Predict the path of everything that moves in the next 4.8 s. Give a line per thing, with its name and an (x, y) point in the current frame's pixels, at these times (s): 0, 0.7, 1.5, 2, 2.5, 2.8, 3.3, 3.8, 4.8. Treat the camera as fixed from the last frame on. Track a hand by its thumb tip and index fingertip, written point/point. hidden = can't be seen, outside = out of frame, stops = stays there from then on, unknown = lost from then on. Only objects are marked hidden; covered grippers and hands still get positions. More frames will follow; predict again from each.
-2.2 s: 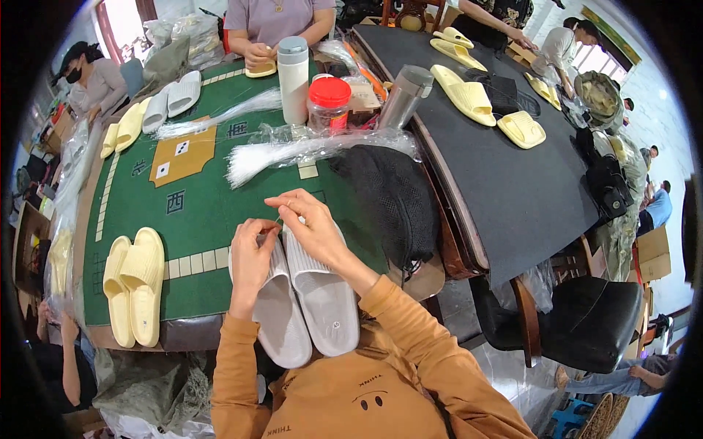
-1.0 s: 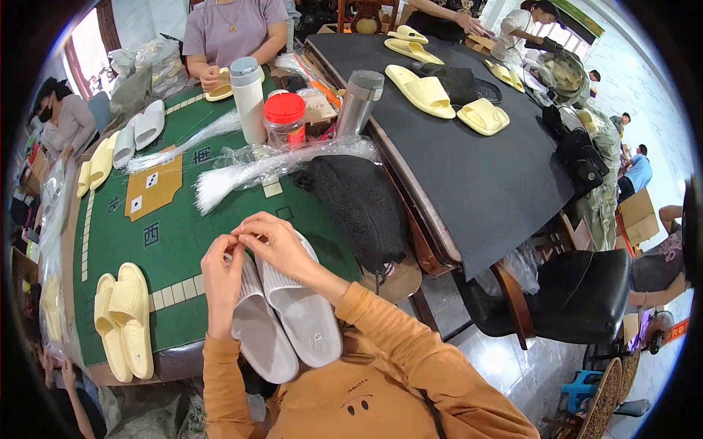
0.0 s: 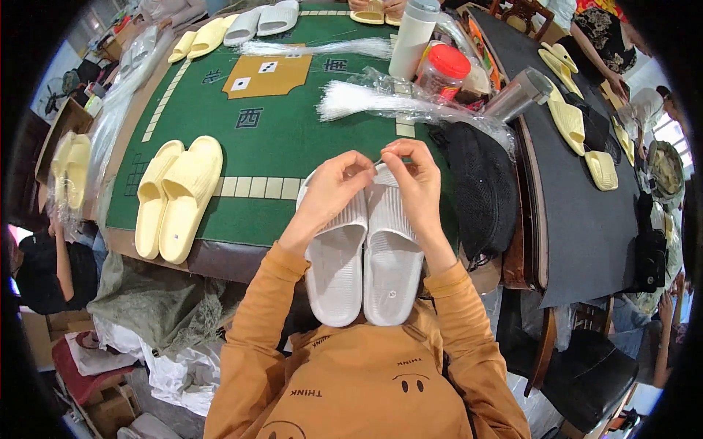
thin clear plastic tie: (378, 162) (371, 162) (373, 163) (380, 161) (382, 167) (367, 164) (373, 154) (396, 157) (544, 196)
left hand: (371, 174)/(372, 173) (364, 173)/(362, 168) (363, 169)/(364, 162) (369, 164)/(367, 161) (372, 169)/(372, 166) (359, 165)/(359, 164) (359, 164)/(358, 163) (367, 175)/(370, 154) (368, 273)/(373, 244)
right hand: (386, 157)/(386, 153) (382, 160)/(381, 156) (386, 156)/(383, 155) (393, 153)/(390, 153) (389, 160)/(388, 160) (374, 165)/(375, 160) (392, 154)/(387, 152) (419, 137)/(415, 135) (578, 163)/(581, 157)

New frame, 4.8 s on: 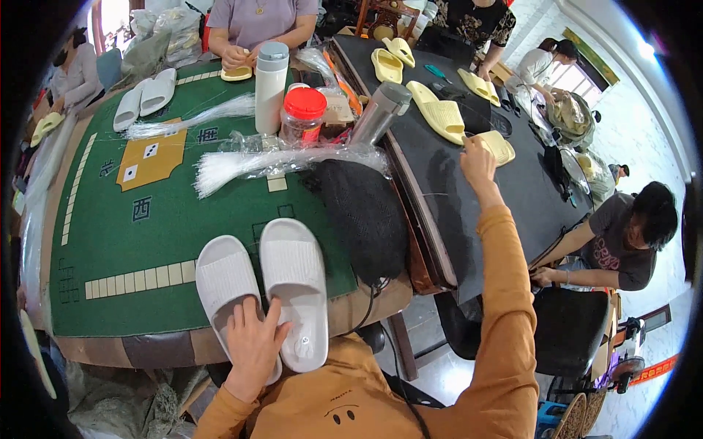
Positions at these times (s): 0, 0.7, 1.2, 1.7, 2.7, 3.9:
pair of grey slippers: (266, 299) (215, 297) (115, 293) (64, 295) (64, 305) (64, 305)
yellow left slipper: (437, 112) (455, 218) (446, 222) (441, 222) (223, 287) (214, 292)
yellow right slipper with size sticker: (493, 146) (481, 195) (477, 197) (482, 238) (275, 275) (281, 277)
left hand: (281, 328)/(274, 301) (214, 317)/(206, 303) (105, 300)/(102, 291) (59, 299)/(56, 290) (200, 292)/(191, 266) (273, 368)/(280, 355)
right hand: (463, 152)/(465, 144) (453, 270)/(462, 269) (479, 204)/(478, 181) (475, 235)/(466, 207) (264, 284)/(262, 276) (301, 278)/(298, 243)

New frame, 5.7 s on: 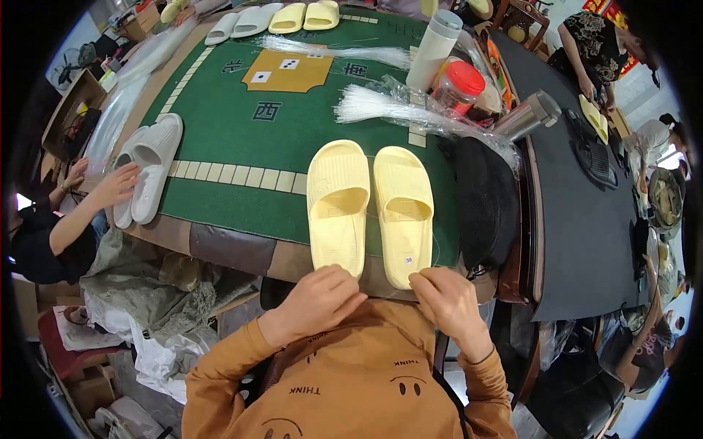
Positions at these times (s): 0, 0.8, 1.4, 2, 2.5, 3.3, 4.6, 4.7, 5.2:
yellow left slipper: (338, 209) (336, 210) (339, 218) (341, 219) (340, 219) (340, 214) (341, 227) stops
left hand: (362, 299)/(348, 296) (387, 220)/(359, 198) (377, 221)/(363, 214) (378, 220)/(363, 215) (378, 221)/(362, 215) (374, 245)/(371, 218) (372, 151)/(376, 146) stops
right hand: (421, 291)/(418, 278) (401, 225)/(398, 209) (411, 223)/(403, 210) (375, 154)/(377, 148) (366, 136)/(368, 137) (373, 133)/(374, 131) (392, 137)/(383, 130) (394, 140)/(385, 132) (385, 143)/(377, 131)

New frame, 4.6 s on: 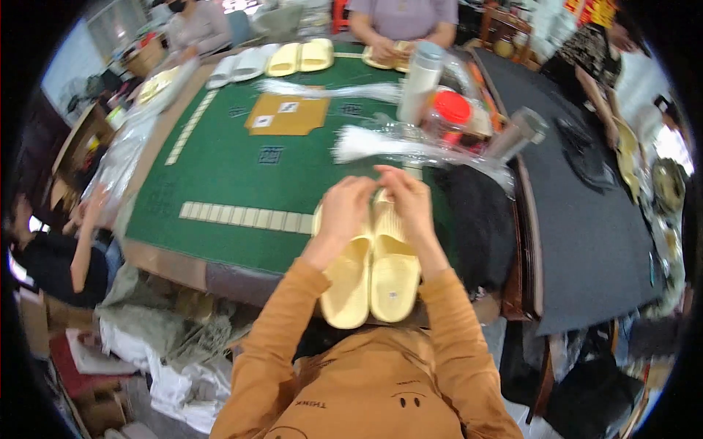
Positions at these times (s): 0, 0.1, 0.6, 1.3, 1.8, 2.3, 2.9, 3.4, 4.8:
yellow left slipper: (344, 263) (344, 263) (344, 263) (344, 263) (344, 263) (344, 263) (344, 263) (337, 252) (341, 249)
thin clear plastic tie: hidden hidden (370, 182) (373, 184) (375, 185) (374, 186) (376, 183) (379, 187) (390, 179)
left hand: (368, 190)/(372, 184) (371, 191)/(374, 185) (369, 191)/(371, 187) (367, 189)/(366, 180) (367, 190)/(366, 177) (365, 189)/(365, 187) (365, 191)/(367, 184) (372, 295)/(379, 269) (387, 292)/(379, 252)
right hand: (386, 175)/(377, 168) (388, 177)/(379, 170) (380, 181)/(372, 170) (376, 180)/(369, 169) (379, 179)/(375, 175) (378, 179)/(371, 173) (381, 176)/(371, 176) (384, 174)/(375, 175) (425, 161)/(410, 156)

